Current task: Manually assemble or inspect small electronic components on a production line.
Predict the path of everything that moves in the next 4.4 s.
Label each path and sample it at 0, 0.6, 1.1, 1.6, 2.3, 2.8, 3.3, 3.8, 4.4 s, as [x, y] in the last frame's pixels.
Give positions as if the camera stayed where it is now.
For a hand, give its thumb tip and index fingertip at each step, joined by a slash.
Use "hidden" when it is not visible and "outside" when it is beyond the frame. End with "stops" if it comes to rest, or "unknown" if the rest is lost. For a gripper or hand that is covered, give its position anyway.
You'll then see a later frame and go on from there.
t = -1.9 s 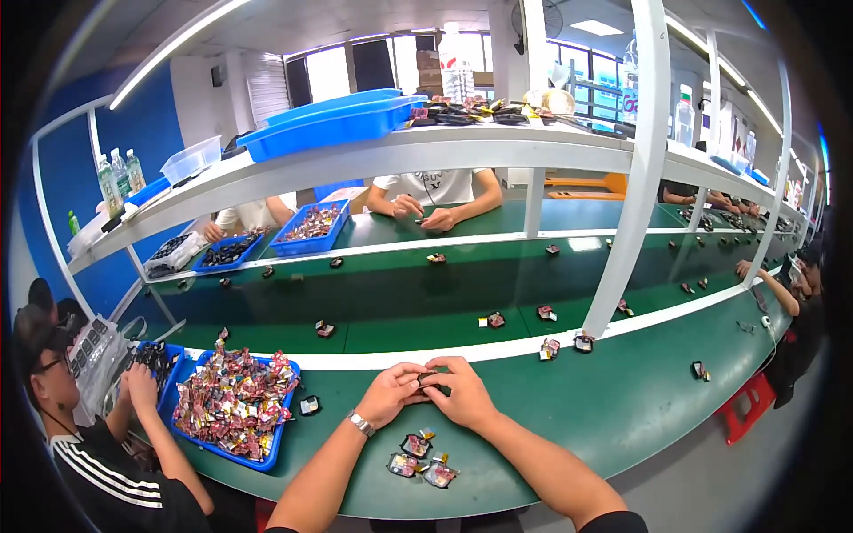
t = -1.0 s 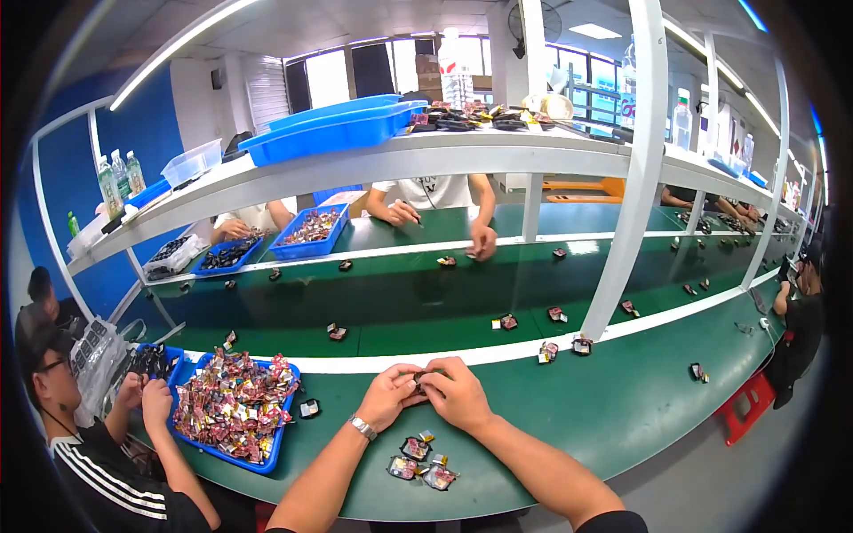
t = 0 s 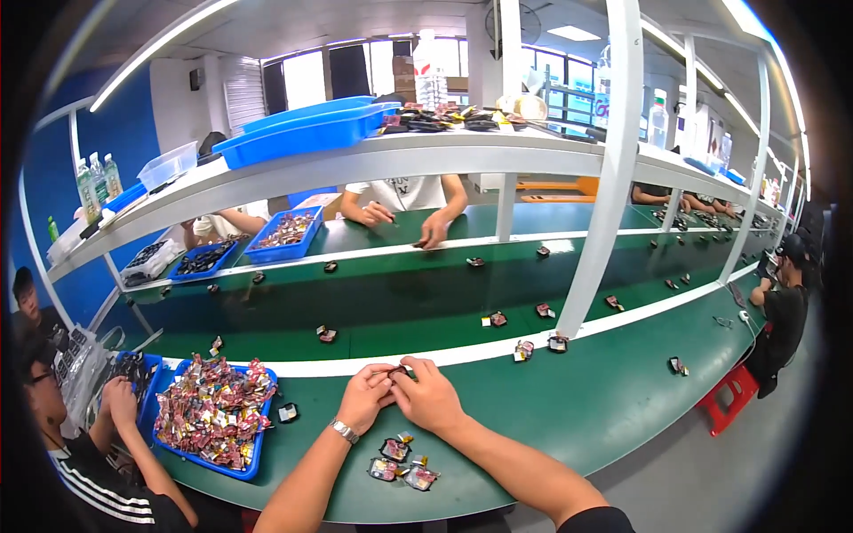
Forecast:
black casing with red circuit board: [399, 374] [438, 329] [480, 320] stops
black casing with red circuit board: [496, 320] [496, 320] [502, 316] [444, 348] [402, 387] stops
left hand: [390, 380]/[393, 369] [371, 377]/[373, 362] [372, 371]/[375, 359] [386, 372]/[396, 366] [398, 383]/[405, 373] [401, 388]/[408, 373] [388, 396]/[393, 372] [380, 383]/[383, 366] [398, 390]/[403, 376]
right hand: [399, 386]/[398, 375] [444, 326]/[453, 313] [498, 319]/[504, 310] [453, 359]/[451, 323] [416, 395]/[411, 383] [416, 398]/[411, 391] [396, 395]/[392, 391] [393, 394]/[398, 392] [409, 395]/[407, 388]

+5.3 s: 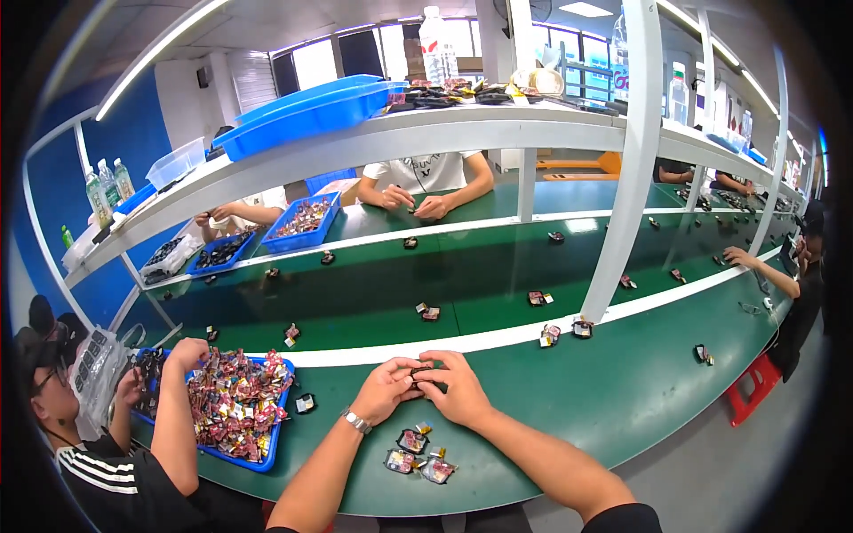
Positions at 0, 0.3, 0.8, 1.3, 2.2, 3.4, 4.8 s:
black casing with red circuit board: [420, 378] [419, 378] [423, 375] [409, 375] [413, 375] [483, 305] [455, 321]
black casing with red circuit board: [428, 312] [428, 312] [428, 312] [428, 312] [428, 312] [428, 312] [404, 380]
right hand: [424, 385]/[419, 375] [420, 385]/[414, 374] [418, 383]/[412, 373] [423, 380]/[421, 373] [425, 376]/[425, 368] [487, 311]/[503, 297] [429, 372]/[428, 365]

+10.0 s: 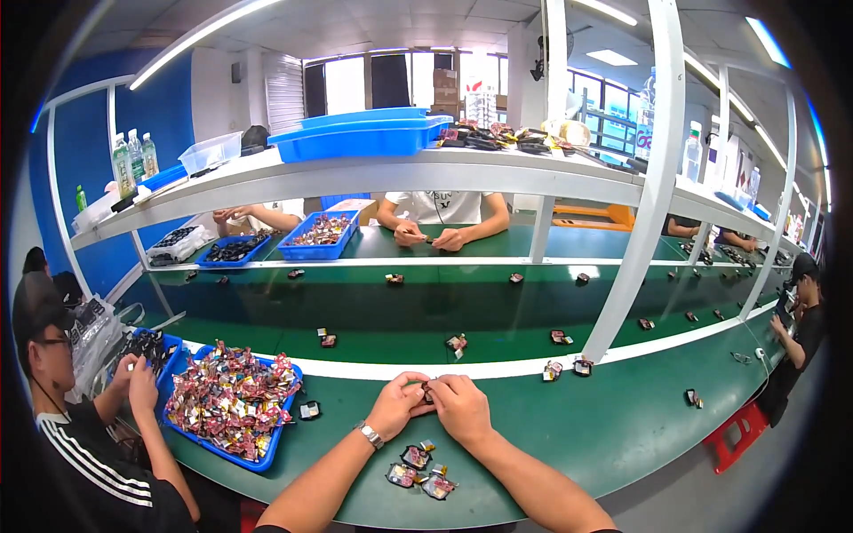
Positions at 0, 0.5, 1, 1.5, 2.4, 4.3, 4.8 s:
black casing with red circuit board: [428, 392] [423, 385] [472, 361] [580, 337] stops
black casing with red circuit board: [457, 344] [457, 344] [457, 344] [464, 343] [413, 411] [448, 399] [448, 399]
right hand: [435, 393]/[433, 388] [428, 402]/[426, 383] [473, 364]/[477, 347] [473, 349]/[494, 329] [443, 396]/[441, 375] [433, 406]/[432, 399] [431, 406]/[428, 398]

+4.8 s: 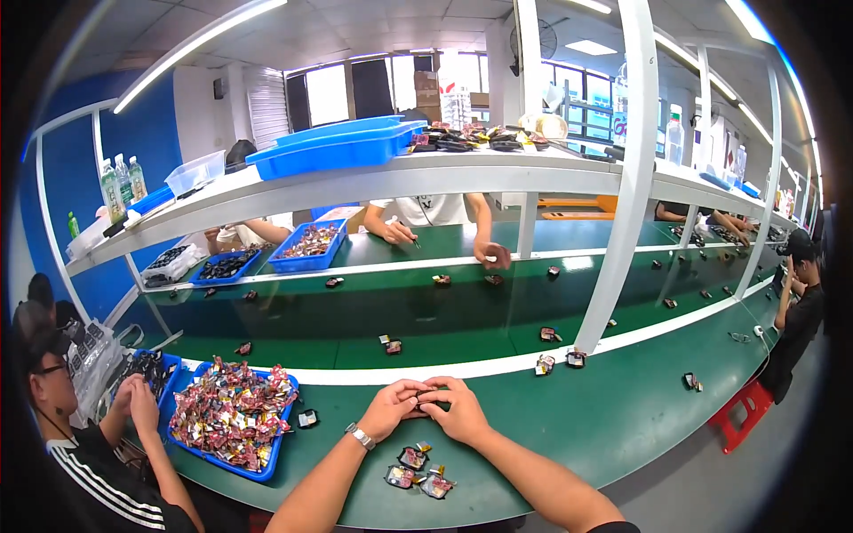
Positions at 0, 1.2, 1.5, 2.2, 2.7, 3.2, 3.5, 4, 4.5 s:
black casing with red circuit board: [426, 398] [425, 391] [422, 393] [422, 396] [424, 401] [468, 349] [484, 344] [521, 332] [521, 332]
black casing with red circuit board: [392, 346] [392, 346] [392, 346] [392, 346] [392, 346] [392, 346] [392, 346] [359, 363] [350, 407]
right hand: [426, 407]/[422, 399] [424, 403]/[419, 394] [428, 397]/[426, 389] [426, 399]/[428, 391] [429, 398]/[430, 387] [482, 340]/[486, 338] [470, 331]/[480, 320] [448, 365]/[453, 347] [432, 401]/[427, 374]

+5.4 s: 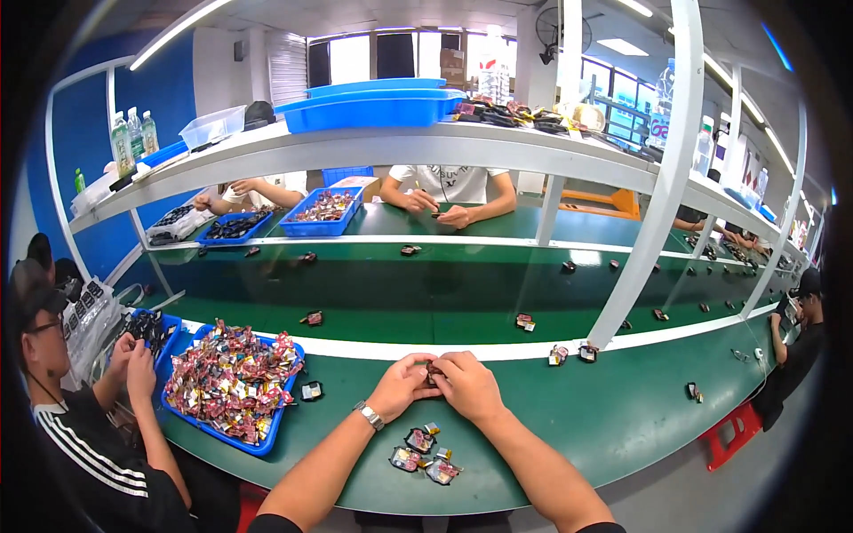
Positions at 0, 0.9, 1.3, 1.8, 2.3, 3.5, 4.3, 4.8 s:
black casing with red circuit board: [433, 373] [437, 374] [438, 376] [439, 380] [442, 375] [452, 365] [439, 369] [436, 369]
right hand: [441, 375]/[439, 365] [446, 382]/[444, 373] [444, 384]/[443, 378] [442, 388]/[441, 384] [437, 384]/[436, 379] [436, 381]/[432, 373] [437, 377]/[435, 369] [436, 373]/[435, 364]

